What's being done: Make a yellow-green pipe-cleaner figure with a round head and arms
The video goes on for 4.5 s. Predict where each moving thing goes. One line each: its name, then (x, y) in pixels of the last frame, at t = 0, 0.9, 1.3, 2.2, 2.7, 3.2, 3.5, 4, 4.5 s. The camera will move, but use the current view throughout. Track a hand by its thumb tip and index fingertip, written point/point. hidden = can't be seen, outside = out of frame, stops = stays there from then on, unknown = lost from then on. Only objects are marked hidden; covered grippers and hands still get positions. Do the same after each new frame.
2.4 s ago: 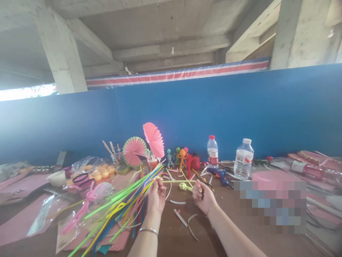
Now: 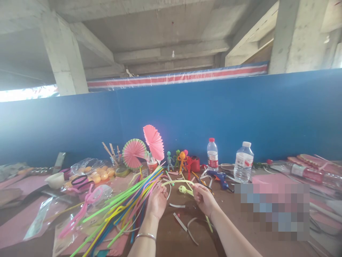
yellow-green pipe cleaner: (179, 181) (177, 178) (199, 171) (192, 184) (185, 180) (182, 182) (181, 180) (184, 173) (186, 170)
yellow-green pipe-cleaner figure with round head: (190, 193) (190, 193) (190, 193) (185, 191) (179, 188) (179, 189) (177, 185) (178, 184) (179, 182)
left hand: (162, 186)/(160, 187) (161, 183)/(161, 184) (161, 182)/(167, 177) (167, 185)/(171, 182) (177, 190)/(173, 180) (178, 192)/(176, 184) (178, 189)/(176, 182) (179, 193)/(176, 184) (180, 194)/(179, 186)
right hand: (195, 184)/(191, 181) (195, 184)/(193, 187) (198, 181)/(197, 183) (188, 196)/(189, 202) (185, 192)/(182, 198) (186, 190)/(186, 197) (185, 191)/(183, 197) (188, 189)/(186, 190) (192, 185)/(192, 187)

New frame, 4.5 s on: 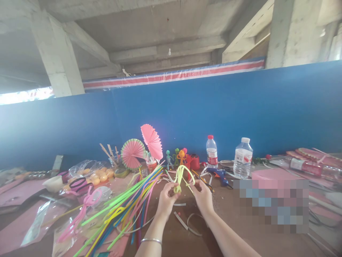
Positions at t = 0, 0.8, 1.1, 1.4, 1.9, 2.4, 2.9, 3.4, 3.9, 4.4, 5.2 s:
yellow-green pipe cleaner: (185, 168) (186, 170) (196, 171) (200, 175) (190, 178) (187, 181) (185, 182) (185, 181) (183, 187) stops
yellow-green pipe-cleaner figure with round head: (178, 181) (180, 188) (180, 189) (170, 205) (175, 208) (174, 207) (179, 208) (186, 210) (183, 209) (182, 210) (179, 208)
left hand: (180, 193)/(179, 185) (184, 199)/(181, 189) (175, 187)/(175, 183) (165, 183)/(169, 182) (176, 187)/(179, 185) (179, 187)/(181, 188) (181, 190)/(183, 189) (182, 192)/(182, 192) (181, 191)/(183, 191) (181, 192)/(183, 189) (178, 188)/(180, 190)
right hand: (192, 183)/(192, 185) (187, 186)/(188, 188) (188, 186)/(188, 184) (191, 183)/(192, 183) (184, 190)/(187, 189) (184, 189)/(186, 187) (185, 189)/(188, 189) (185, 189)/(187, 189) (183, 189)/(187, 186) (185, 187)/(185, 191) (201, 180)/(198, 179)

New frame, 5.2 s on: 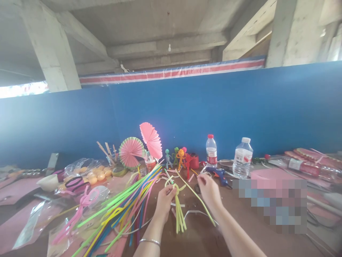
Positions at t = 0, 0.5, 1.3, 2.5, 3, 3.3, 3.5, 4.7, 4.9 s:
yellow-green pipe cleaner: (182, 188) (183, 188) (184, 188) (186, 190) (186, 190) (186, 190) (186, 190) (183, 189) (184, 195)
blue hot glue gun: (218, 173) (218, 173) (222, 165) (209, 175) (211, 178) (220, 166) (229, 147) (204, 176) (202, 183)
left hand: (177, 187)/(180, 189) (179, 188)/(181, 188) (179, 188)/(181, 189) (181, 189)/(184, 190) (182, 189)/(184, 193) (182, 190)/(184, 193) (183, 190)/(184, 192) (181, 192)/(180, 191) (182, 195)/(182, 190)
right hand: (200, 179)/(197, 179) (222, 183)/(222, 179) (228, 167)/(229, 166) (216, 184)/(214, 179) (214, 181)/(218, 182) (217, 174)/(218, 171) (225, 153)/(222, 153) (199, 181)/(198, 179) (197, 189)/(196, 189)

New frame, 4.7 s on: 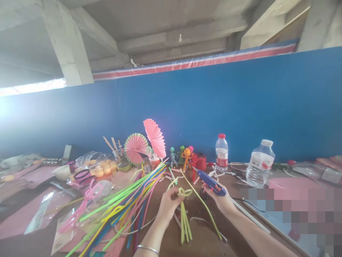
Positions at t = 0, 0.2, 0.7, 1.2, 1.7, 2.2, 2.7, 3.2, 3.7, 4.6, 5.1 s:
yellow-green pipe cleaner: (187, 193) (187, 200) (188, 205) (184, 205) (183, 206) (183, 207) (169, 203) (169, 209) (169, 212) (169, 211) (168, 209)
yellow-green pipe-cleaner figure with round head: (184, 215) (183, 215) (184, 214) (183, 208) (184, 207) (183, 209) (178, 211) (179, 209) (179, 207) (178, 206) (179, 210)
blue hot glue gun: (212, 183) (208, 192) (205, 193) (208, 192) (210, 195) (212, 194) (208, 194) (208, 193) (208, 192) stops
left hand: (185, 197)/(184, 195) (185, 200)/(185, 194) (186, 198)/(185, 195) (183, 190)/(184, 197) (179, 187)/(182, 192) (182, 190)/(180, 190) (182, 192)/(185, 185) (182, 191)/(184, 188) (179, 190)/(187, 185) (176, 190)/(186, 183) (180, 193)/(186, 187)
right hand: (205, 186)/(204, 184) (203, 195)/(202, 195) (201, 197)/(201, 194) (202, 195)/(203, 196) (204, 199)/(206, 199) (205, 197)/(209, 201) (201, 197)/(203, 198) (201, 196)/(202, 196) (202, 196)/(205, 197) (202, 195)/(204, 196) (204, 193)/(206, 197)

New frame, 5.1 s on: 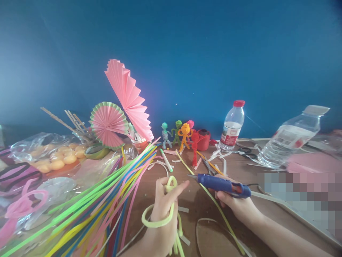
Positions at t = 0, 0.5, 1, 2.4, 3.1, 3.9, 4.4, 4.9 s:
yellow-green pipe cleaner: (159, 224) (159, 218) (160, 219) (161, 221) (156, 221) (154, 201) stops
yellow-green pipe-cleaner figure with round head: (177, 225) (177, 226) (177, 228) (178, 230) (174, 229) (179, 234) stops
blue hot glue gun: (223, 186) (224, 189) (224, 190) (223, 189) (224, 182) (215, 189) (213, 195) (211, 200)
left hand: (177, 193)/(187, 183) (179, 193)/(187, 178) (184, 194)/(191, 177) (186, 197)/(189, 180) (181, 195)/(185, 190) (177, 190)/(179, 192) (180, 186)/(178, 188) (176, 186)/(176, 190)
right hand: (215, 190)/(216, 193) (216, 195)/(213, 193) (216, 196)/(213, 195) (215, 196)/(212, 197) (223, 179)/(211, 192) (213, 189)/(211, 204) (209, 199)/(207, 212) (205, 208)/(207, 217)

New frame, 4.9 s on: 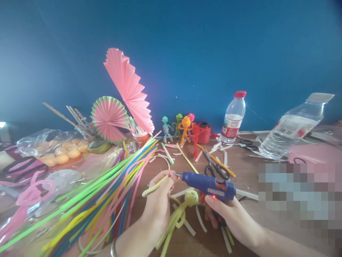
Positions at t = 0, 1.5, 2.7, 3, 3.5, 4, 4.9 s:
yellow-green pipe cleaner: (155, 187) (156, 190) (154, 193) (153, 192) (154, 196) stops
blue hot glue gun: (211, 187) (212, 183) (212, 185) (213, 181) (211, 182) (211, 181) (212, 178)
right hand: (205, 194)/(207, 204) (210, 186)/(207, 204) (209, 188)/(206, 204) (212, 182)/(209, 196) (212, 182)/(209, 195) (211, 179)/(210, 198) (212, 177)/(209, 197)

